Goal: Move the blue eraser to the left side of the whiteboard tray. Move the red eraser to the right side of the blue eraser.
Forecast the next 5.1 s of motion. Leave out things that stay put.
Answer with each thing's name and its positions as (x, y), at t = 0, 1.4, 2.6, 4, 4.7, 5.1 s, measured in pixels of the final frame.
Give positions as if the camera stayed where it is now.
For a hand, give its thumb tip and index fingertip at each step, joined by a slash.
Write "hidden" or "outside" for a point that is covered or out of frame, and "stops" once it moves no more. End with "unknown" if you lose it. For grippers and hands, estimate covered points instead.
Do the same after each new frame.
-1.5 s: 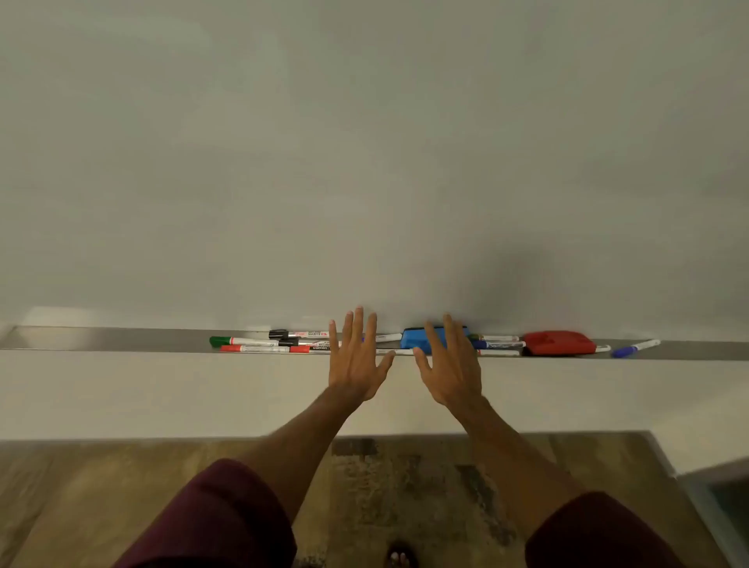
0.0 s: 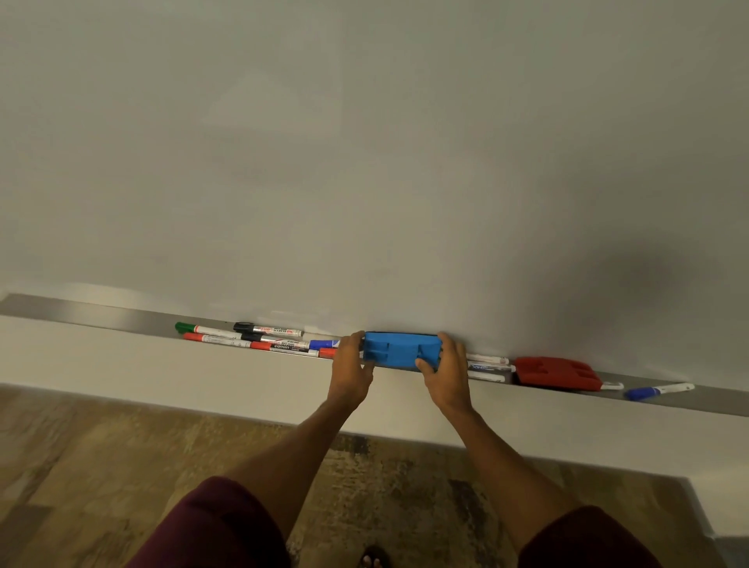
blue eraser: (401, 350) (243, 326) (113, 312) (105, 313) stops
left hand: (370, 363)/(363, 335) (205, 338)/(206, 316) (61, 317)/(70, 301) (154, 368)/(153, 319) (203, 366)/(204, 319) (298, 368)/(291, 324)
right hand: (418, 362)/(439, 336) (251, 346)/(263, 318) (112, 332)/(129, 313) (203, 362)/(213, 325) (266, 359)/(276, 326) (338, 368)/(344, 336)

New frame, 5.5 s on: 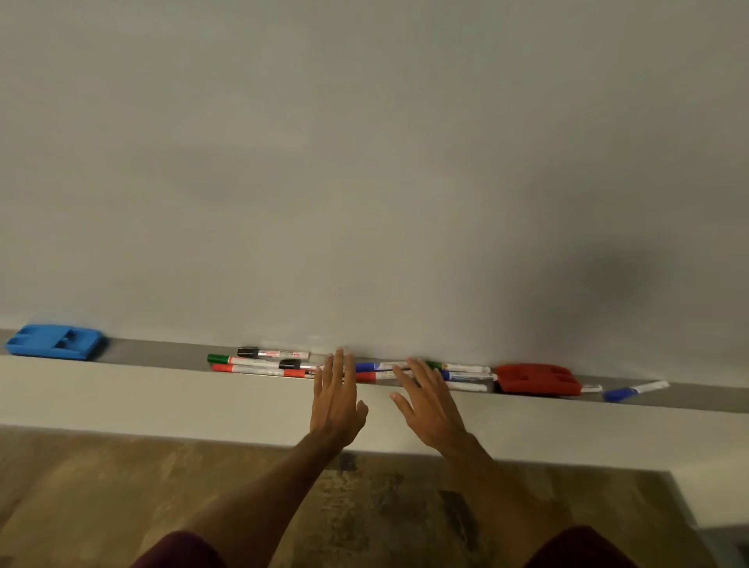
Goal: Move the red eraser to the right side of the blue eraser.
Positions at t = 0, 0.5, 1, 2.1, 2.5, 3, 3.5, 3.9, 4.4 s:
red eraser: (537, 379) (537, 379) (530, 379) (474, 376) (373, 369) (248, 359) (175, 348) (163, 347) (152, 347)
left hand: (366, 394)/(349, 350) (501, 394)/(485, 363) (517, 386)/(514, 380) (430, 377)/(431, 362) (307, 374)/(316, 360) (166, 372)/(182, 352) (96, 362)/(109, 341) (95, 360)/(111, 345) (73, 353)/(77, 335)
right hand: (393, 393)/(397, 363) (518, 384)/(528, 373) (552, 372)/(564, 369) (479, 387)/(500, 376) (367, 379)/(392, 364) (238, 372)/(264, 356) (149, 367)/(175, 350) (139, 360)/(159, 347) (142, 359)/(154, 350)

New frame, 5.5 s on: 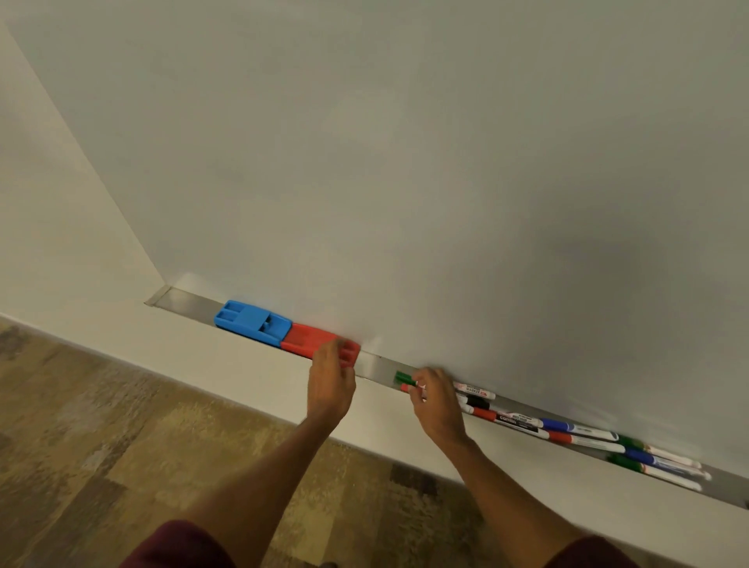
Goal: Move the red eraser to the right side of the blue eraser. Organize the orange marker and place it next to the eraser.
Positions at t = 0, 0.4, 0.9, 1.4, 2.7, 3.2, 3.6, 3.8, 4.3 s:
orange-capped marker: (411, 390) (411, 390) (411, 390) (434, 396) (464, 429) (495, 433) (518, 441) (522, 442) (528, 444)
orange-capped marker: (510, 424) (510, 424) (510, 424) (510, 424) (505, 422) (508, 418) (528, 437) (532, 437) (539, 440)
left hand: (350, 367)/(347, 345) (394, 388)/(390, 380) (415, 405)/(408, 407) (423, 406)/(417, 408) (464, 415)/(465, 411) (498, 416)/(500, 414) (521, 425)/(522, 419) (525, 427)/(523, 422) (531, 430)/(530, 424)
right hand: (412, 388)/(414, 382) (442, 404)/(443, 388) (448, 402)/(444, 396) (449, 403)/(447, 391) (512, 429)/(508, 414) (514, 430)/(512, 418) (561, 431)/(554, 428) (586, 441)/(583, 430) (583, 448)/(579, 427)

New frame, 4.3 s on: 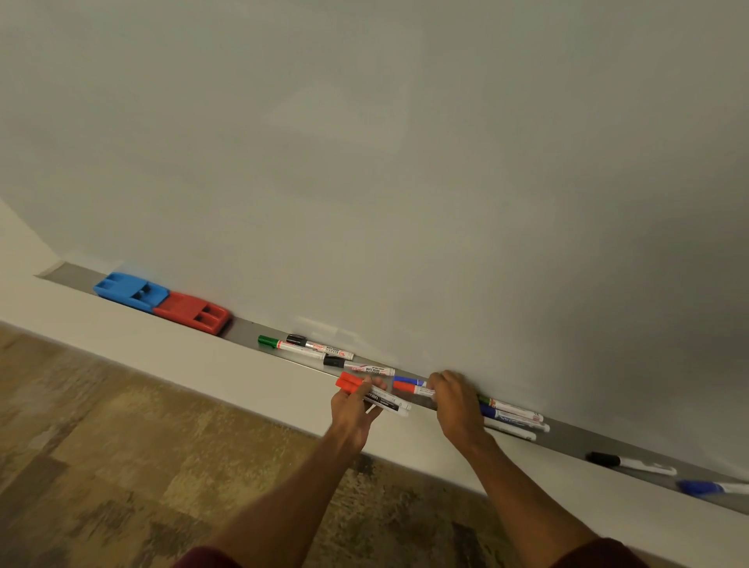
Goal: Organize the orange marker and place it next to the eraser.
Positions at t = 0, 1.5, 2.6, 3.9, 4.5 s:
orange-capped marker: (372, 398) (259, 370) (252, 359) (265, 347) (259, 347)
orange-capped marker: (376, 392) (264, 362) (256, 351) (269, 341) (263, 341)
orange-capped marker: (426, 392) (269, 356) (261, 344) (272, 334) (266, 334)
green-capped marker: (290, 348) (289, 346) (337, 364) (346, 366) (346, 366)
black-capped marker: (321, 347) (321, 348) (375, 366) stops
black-capped marker: (358, 365) (361, 366) (407, 382) (417, 385) (417, 385)
left hand: (369, 383)/(373, 379) (256, 354)/(260, 353) (250, 346)/(251, 342) (246, 336)/(262, 317) (244, 339)/(254, 313)
right hand: (427, 402)/(428, 383) (294, 351)/(299, 336) (303, 360)/(316, 339) (285, 338)/(285, 336) (276, 340)/(291, 332)

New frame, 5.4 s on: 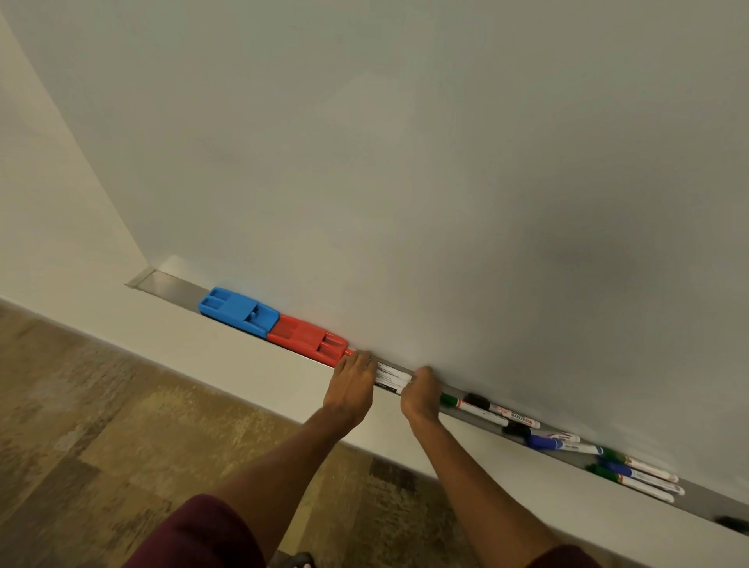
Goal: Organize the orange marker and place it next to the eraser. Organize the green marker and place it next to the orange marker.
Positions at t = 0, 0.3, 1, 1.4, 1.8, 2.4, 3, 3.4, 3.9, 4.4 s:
green-capped marker: (473, 410) (473, 410) (467, 411) (464, 402) (469, 415) (526, 446) (550, 459) (557, 464) (574, 468) (594, 471)
green-capped marker: (631, 483) (631, 483) (631, 483) (631, 483) (631, 483) (631, 483) (633, 483) (635, 485) (618, 462) (609, 468)
left hand: (368, 374)/(375, 352) (375, 375)/(384, 353) (447, 413)/(445, 413) (453, 416)/(442, 408) (469, 409)/(476, 405) (527, 435)/(516, 428) (557, 450)/(547, 441) (569, 459)/(559, 450) (591, 465)/(585, 456) (608, 463)/(609, 459)
right hand: (411, 386)/(415, 377) (430, 387)/(425, 381) (476, 418)/(478, 402) (474, 415)/(475, 396) (486, 425)/(479, 413) (627, 478)/(622, 469) (634, 483)/(627, 475) (632, 484)/(628, 471) (626, 467)/(616, 455) (619, 467)/(606, 450)

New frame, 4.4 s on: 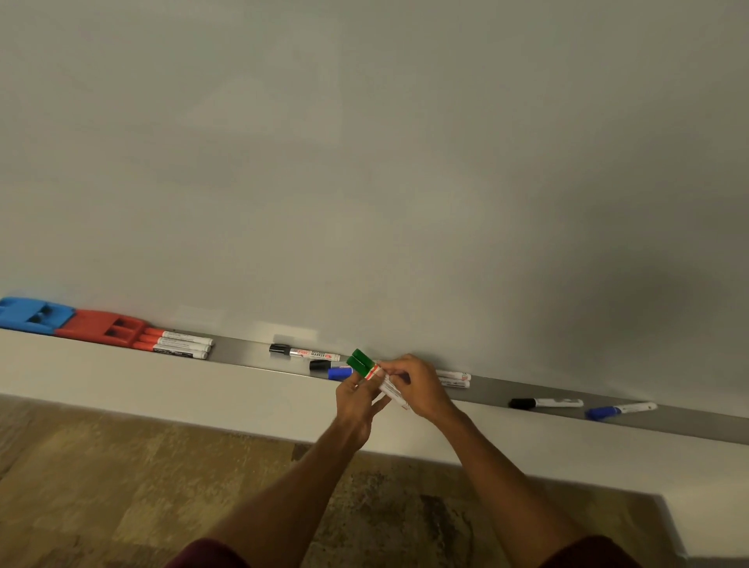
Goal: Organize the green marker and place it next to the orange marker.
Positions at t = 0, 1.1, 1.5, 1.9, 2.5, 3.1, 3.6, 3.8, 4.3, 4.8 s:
green-capped marker: (377, 384) (383, 387) (391, 389) (354, 381) (266, 380) (207, 377) (229, 373) (235, 365) (243, 357) (249, 359)
green-capped marker: (382, 377) (388, 379) (397, 381) (357, 372) (268, 371) (208, 368) (228, 363) (233, 355) (242, 348) (247, 350)
green-capped marker: (448, 375) (441, 381) (410, 365) (362, 362) (281, 362) (227, 362) (249, 357) (252, 349) (263, 342) (264, 346)
black-capped marker: (304, 353) (304, 353) (304, 353) (304, 353) (304, 353) (312, 354) (344, 361) stops
black-capped marker: (336, 365) (336, 365) (336, 365) hidden hidden (349, 364) (373, 369) stops
blue-capped marker: (348, 374) (348, 374) (348, 374) (348, 374) (348, 374) (361, 371) (384, 377) stops
left hand: (380, 373)/(383, 369) (383, 379)/(383, 376) (391, 380)/(390, 373) (353, 373)/(352, 365) (269, 364)/(267, 362) (211, 362)/(211, 362) (231, 359)/(232, 357) (238, 352)/(239, 350) (225, 330)/(220, 328) (237, 351)/(250, 331)
right hand: (388, 373)/(383, 362) (472, 387)/(470, 385) (442, 381)/(436, 376) (388, 380)/(385, 369) (302, 374)/(300, 365) (274, 384)/(292, 349) (291, 371)/(309, 350) (260, 354)/(271, 343) (273, 354)/(274, 351) (273, 349)/(276, 346)

